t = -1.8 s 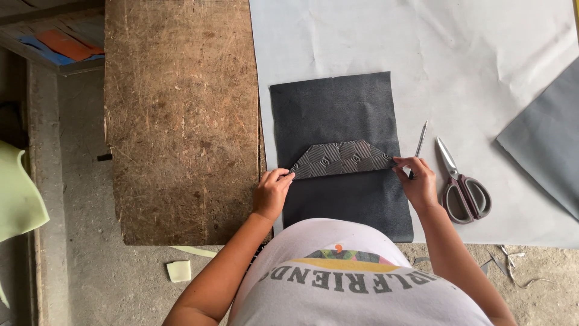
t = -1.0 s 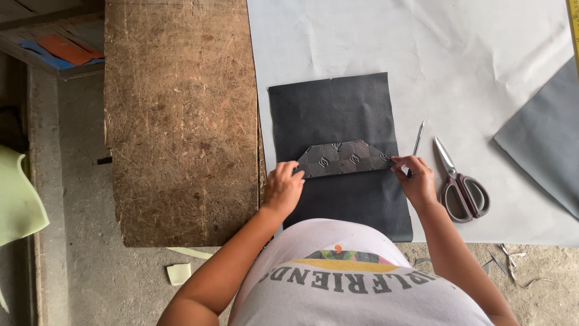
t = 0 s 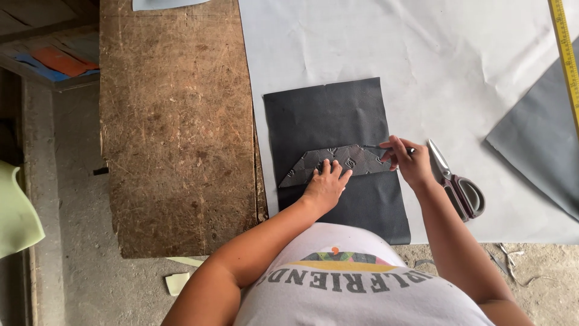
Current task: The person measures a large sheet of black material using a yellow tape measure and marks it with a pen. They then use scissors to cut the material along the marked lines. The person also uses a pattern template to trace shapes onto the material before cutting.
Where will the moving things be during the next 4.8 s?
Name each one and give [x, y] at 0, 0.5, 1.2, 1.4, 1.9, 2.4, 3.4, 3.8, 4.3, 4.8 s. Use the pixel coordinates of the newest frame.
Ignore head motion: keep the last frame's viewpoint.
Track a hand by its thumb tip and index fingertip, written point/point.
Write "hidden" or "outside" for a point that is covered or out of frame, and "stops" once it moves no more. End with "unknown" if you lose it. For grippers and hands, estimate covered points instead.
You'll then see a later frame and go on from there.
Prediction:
dark patterned trapezoid template: [337, 160] [335, 161] [345, 163] [349, 161] [338, 174] [359, 223] [364, 205] [395, 178] [391, 195] [391, 199]
silver pen: [387, 148] [409, 165] [286, 174] [292, 164] [371, 148] [415, 207] [430, 187] [458, 176] [446, 191] [437, 200]
long black material strip: [331, 158] [331, 158] [331, 158] [331, 158] [331, 158] [335, 166] [332, 148] [331, 138] [342, 154] [342, 154]
left hand: [341, 186]/[349, 171] [343, 188]/[349, 172] [343, 186]/[341, 189] [344, 189]/[342, 190] [325, 144]/[325, 146] [320, 102]/[308, 89] unknown
right hand: [393, 137]/[381, 143] [413, 153]/[404, 163] [281, 168]/[285, 175] [286, 159]/[291, 167] [349, 191]/[361, 168] [381, 243]/[402, 226] [390, 231]/[414, 210] [413, 210]/[442, 197] [408, 224]/[433, 214] [404, 227]/[427, 218]

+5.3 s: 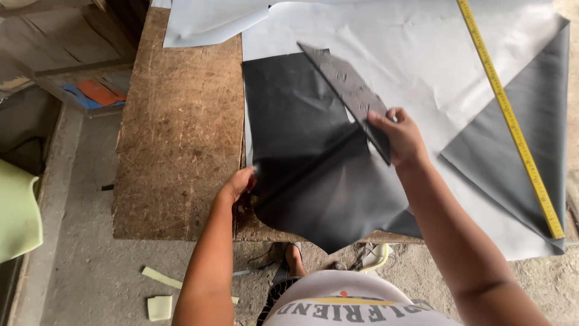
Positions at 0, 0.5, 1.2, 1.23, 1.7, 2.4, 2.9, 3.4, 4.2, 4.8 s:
dark patterned trapezoid template: [348, 93] [356, 143] [374, 183] [374, 184] [386, 190] [402, 183] [395, 178] [358, 159] [312, 163] [308, 144]
silver pen: [394, 117] [392, 150] [408, 187] [409, 188] [419, 197] [436, 188] [436, 178] [411, 153] [364, 151] [346, 130]
long black material strip: [312, 154] [310, 159] [310, 168] [311, 169] [306, 182] [309, 190] [305, 171] [300, 156] stops
left hand: [256, 169]/[262, 167] [254, 295]/[264, 285] [288, 245]/[274, 239] [289, 244]/[279, 239] [278, 283]/[279, 281] [281, 291]/[283, 295] [285, 268]/[277, 272] [273, 275]/[265, 274] [257, 155]/[259, 143] [265, 151]/[262, 138]
right hand: [367, 115]/[386, 116] [373, 155]/[394, 157] [387, 198]/[405, 200] [387, 199]/[406, 201] [396, 209]/[416, 211] [411, 201]/[431, 203] [406, 196]/[426, 196] [381, 184]/[400, 183] [329, 185]/[350, 169] [317, 169]/[334, 150]

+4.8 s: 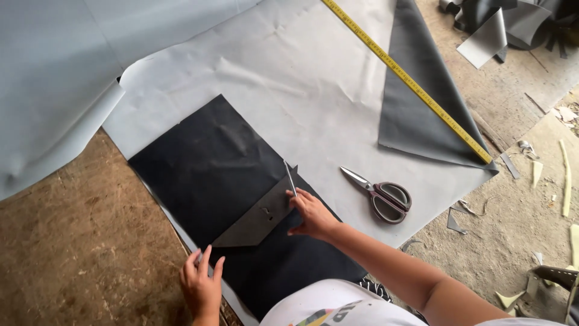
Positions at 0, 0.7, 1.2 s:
dark patterned trapezoid template: [262, 216] [253, 214] [249, 211]
silver pen: [290, 179] [279, 171] [274, 164]
left hand: [223, 256]/[211, 246] [208, 242]/[197, 236] [205, 240]/[197, 235]
right hand: [287, 235]/[291, 207] [273, 221]/[279, 195] [271, 215]/[276, 190]

